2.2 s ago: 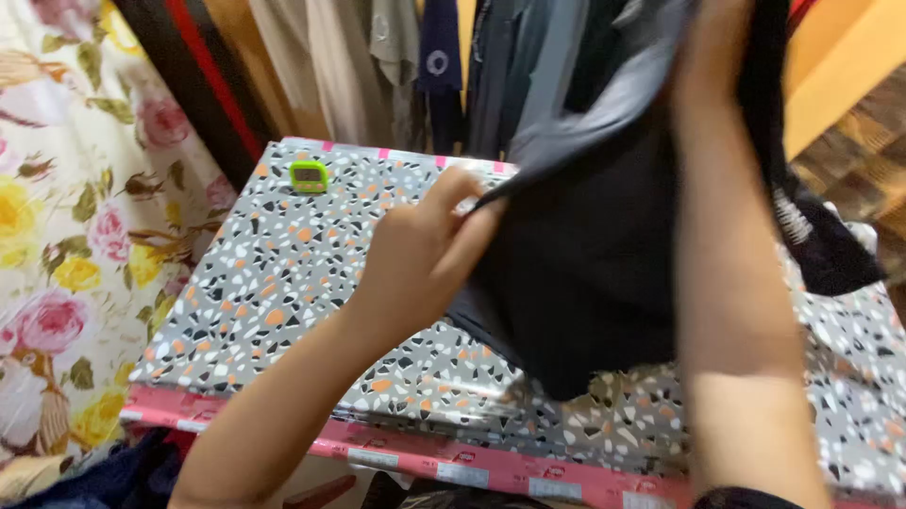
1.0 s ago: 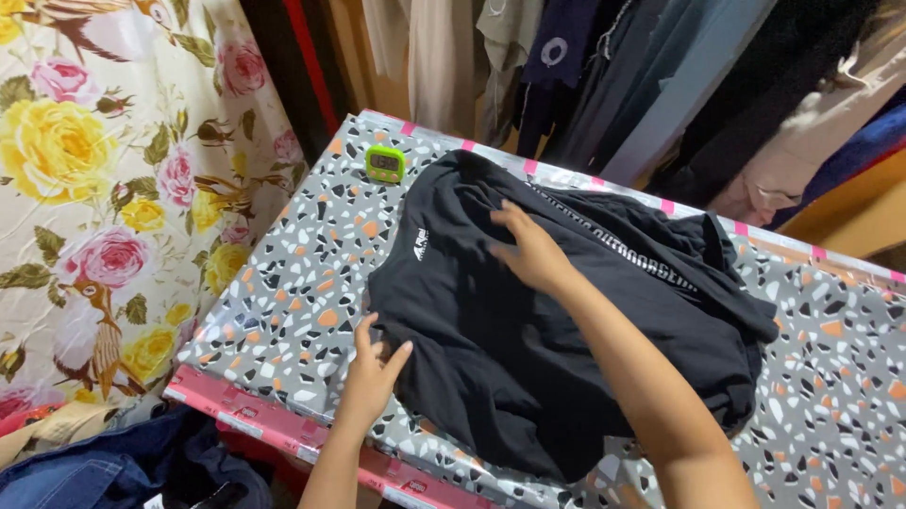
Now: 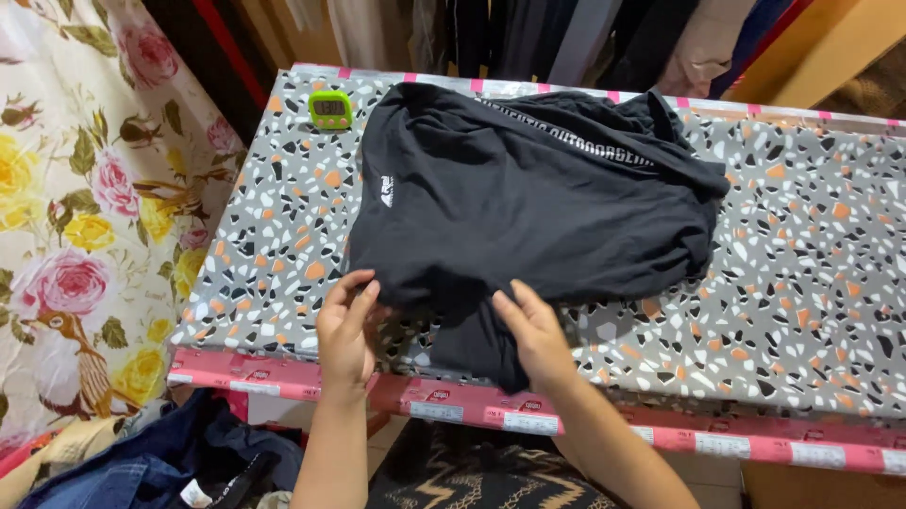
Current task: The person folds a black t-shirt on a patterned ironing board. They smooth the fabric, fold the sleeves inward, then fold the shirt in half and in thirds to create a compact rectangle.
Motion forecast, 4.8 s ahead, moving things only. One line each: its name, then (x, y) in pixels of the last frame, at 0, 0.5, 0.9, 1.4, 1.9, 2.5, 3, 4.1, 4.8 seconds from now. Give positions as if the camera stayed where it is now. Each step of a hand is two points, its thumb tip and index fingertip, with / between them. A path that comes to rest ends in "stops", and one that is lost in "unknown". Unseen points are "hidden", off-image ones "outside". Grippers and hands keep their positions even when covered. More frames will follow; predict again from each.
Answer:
black long-sleeved t-shirt: (527, 205) (530, 245) (531, 252) (574, 273) (556, 252) (526, 236) (538, 231) (544, 247) (531, 251)
left hand: (372, 289)/(367, 275) (379, 339)/(352, 323) (521, 416)/(491, 371) (511, 488)/(494, 493) (525, 406)/(528, 405) (544, 339)/(544, 319) (548, 326)/(553, 320) (662, 321)/(648, 320) (642, 259)/(628, 255)
right hand: (507, 296)/(493, 285) (514, 428)/(492, 382) (615, 363)/(614, 341) (607, 395)/(601, 388) (664, 305)/(662, 296) (737, 242)/(728, 240) (733, 241)/(730, 241) (697, 219)/(701, 207) (651, 151)/(668, 143)

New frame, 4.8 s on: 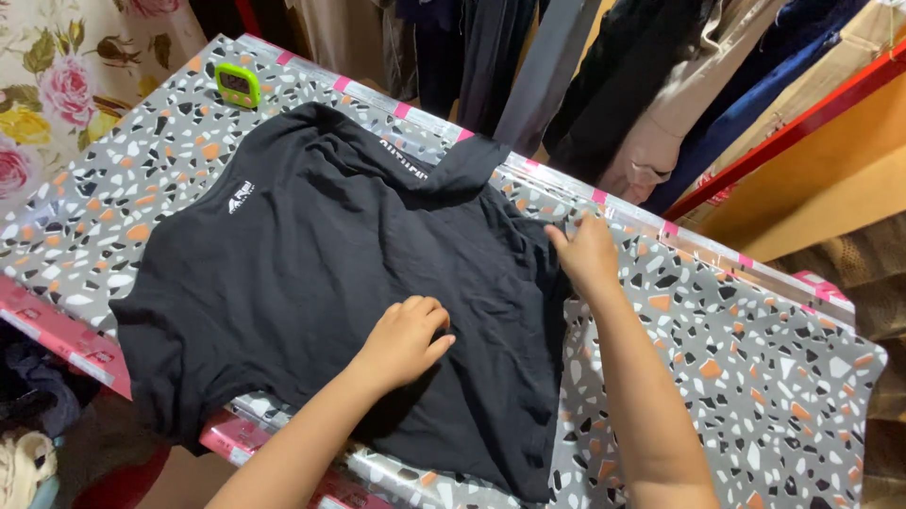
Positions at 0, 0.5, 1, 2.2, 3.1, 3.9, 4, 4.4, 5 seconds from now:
black long-sleeved t-shirt: (354, 290) (367, 291) (364, 308) (357, 277) (377, 270) (374, 281) (371, 274) stops
left hand: (449, 341)/(443, 331) (480, 315)/(479, 299) (416, 208)/(417, 205) (298, 124)/(295, 103) (299, 140)/(287, 133) (324, 152)/(329, 143) (337, 150)/(342, 143) (310, 124)/(321, 115) (333, 130)/(326, 102)
right hand: (544, 229)/(573, 227) (639, 240)/(633, 243) (580, 279)/(585, 282) (400, 123)/(409, 113) (361, 164)/(362, 154) (349, 172)/(353, 152) (350, 174)/(353, 152) (348, 171)/(354, 150) (352, 172)/(358, 156)

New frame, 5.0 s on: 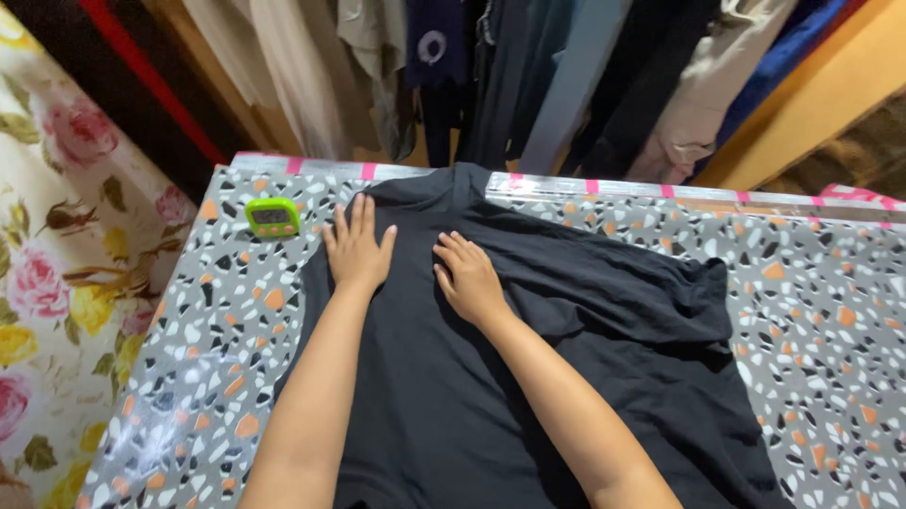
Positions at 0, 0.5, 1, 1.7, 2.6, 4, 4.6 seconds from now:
black long-sleeved t-shirt: (503, 361) (515, 358) (520, 372) (521, 360) (511, 358) stops
left hand: (394, 229)/(371, 201) (510, 239)/(515, 224) (529, 250)/(515, 209) (526, 242)/(509, 207) stops
right hand: (439, 266)/(436, 248) (560, 247)/(570, 237) (660, 247)/(682, 230) (750, 228)/(739, 230) (708, 236)/(709, 252) (701, 234)/(703, 245) (708, 238)/(722, 226)

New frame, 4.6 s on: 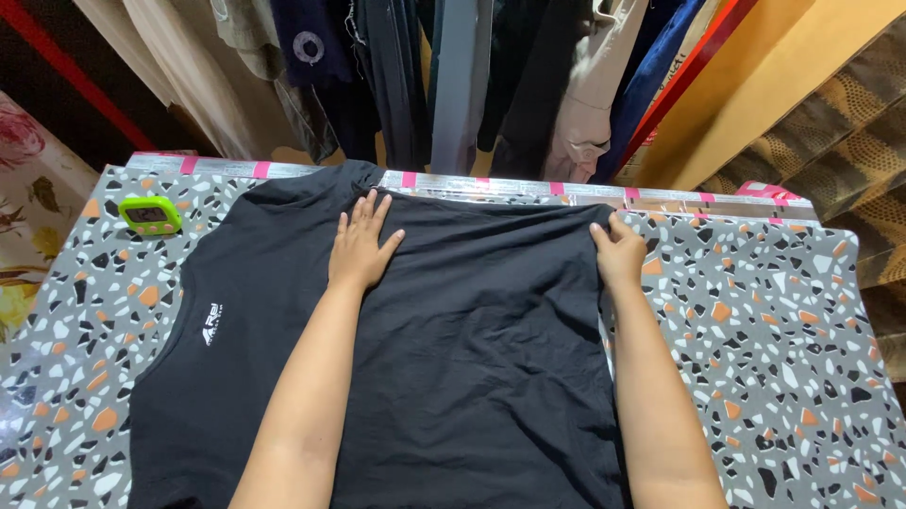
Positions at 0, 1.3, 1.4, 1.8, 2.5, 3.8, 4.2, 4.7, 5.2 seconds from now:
black long-sleeved t-shirt: (389, 346) (392, 353) (398, 362) (408, 357) (401, 368) (389, 370) (431, 368) (416, 351) (400, 358)
left hand: (401, 232)/(388, 197) (648, 504)/(632, 473) (650, 505)/(631, 492) outside outside/(641, 501) (507, 327)/(506, 319) (442, 221)/(447, 205) (432, 200)/(425, 197) (491, 279)/(492, 260)
right hand: (597, 227)/(611, 215) (594, 276)/(592, 274) (599, 270)/(596, 273) (601, 261)/(597, 241) (589, 231)/(604, 235) (600, 234)/(601, 218) (611, 243)/(613, 214) (616, 246)/(613, 214) (587, 270)/(591, 239)

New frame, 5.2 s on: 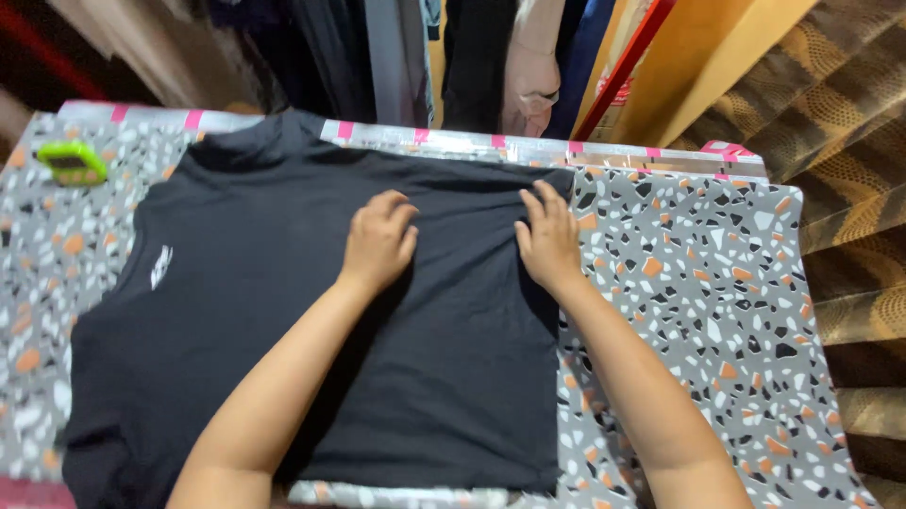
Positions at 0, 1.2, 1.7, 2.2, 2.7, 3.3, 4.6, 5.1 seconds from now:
black long-sleeved t-shirt: (319, 311) (379, 333) (364, 337) (319, 347) (296, 367) (288, 359) (337, 312) (344, 308)
left hand: (414, 233)/(415, 213) (560, 434)/(554, 431) (376, 470)/(361, 438) (339, 488)/(342, 485) (243, 499)/(243, 481) (177, 477)/(175, 471) (137, 313)/(135, 293) (236, 251)/(246, 222)
right hand: (519, 226)/(523, 193) (534, 391)/(509, 370) (541, 469)/(540, 461) outside/(450, 483) (412, 502)/(412, 502) (349, 490)/(347, 471) (204, 312)/(218, 273) (235, 281)/(232, 243)

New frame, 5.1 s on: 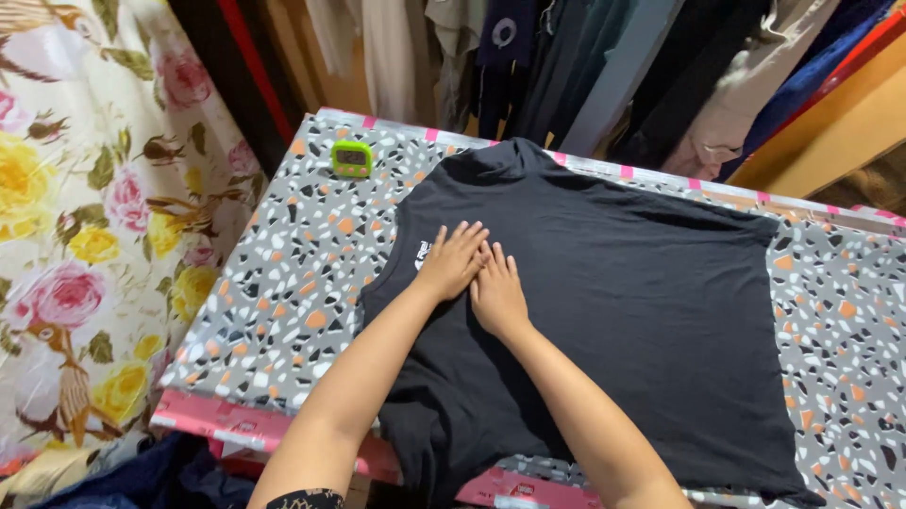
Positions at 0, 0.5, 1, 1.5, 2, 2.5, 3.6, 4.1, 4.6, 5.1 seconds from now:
black long-sleeved t-shirt: (580, 318) (577, 309) (574, 311) (587, 306) (568, 311) (553, 317) (568, 270) (572, 262) (578, 265) (583, 268)
left hand: (485, 256)/(485, 232) (474, 225)/(472, 197) (445, 220)/(435, 188) (412, 323)/(415, 280) (358, 415)/(383, 397) (362, 417)/(364, 411) (382, 283)/(379, 265) (383, 287)/(377, 274) (419, 300)/(420, 294) (508, 331)/(509, 326)
right hand: (476, 281)/(475, 249) (471, 275)/(473, 246) (474, 274)/(476, 244) (463, 319)/(461, 273) (489, 462)/(488, 425) (544, 440)/(536, 434) (540, 290)/(546, 293) (539, 290)/(553, 292) (551, 309)/(566, 293) (634, 380)/(653, 354)

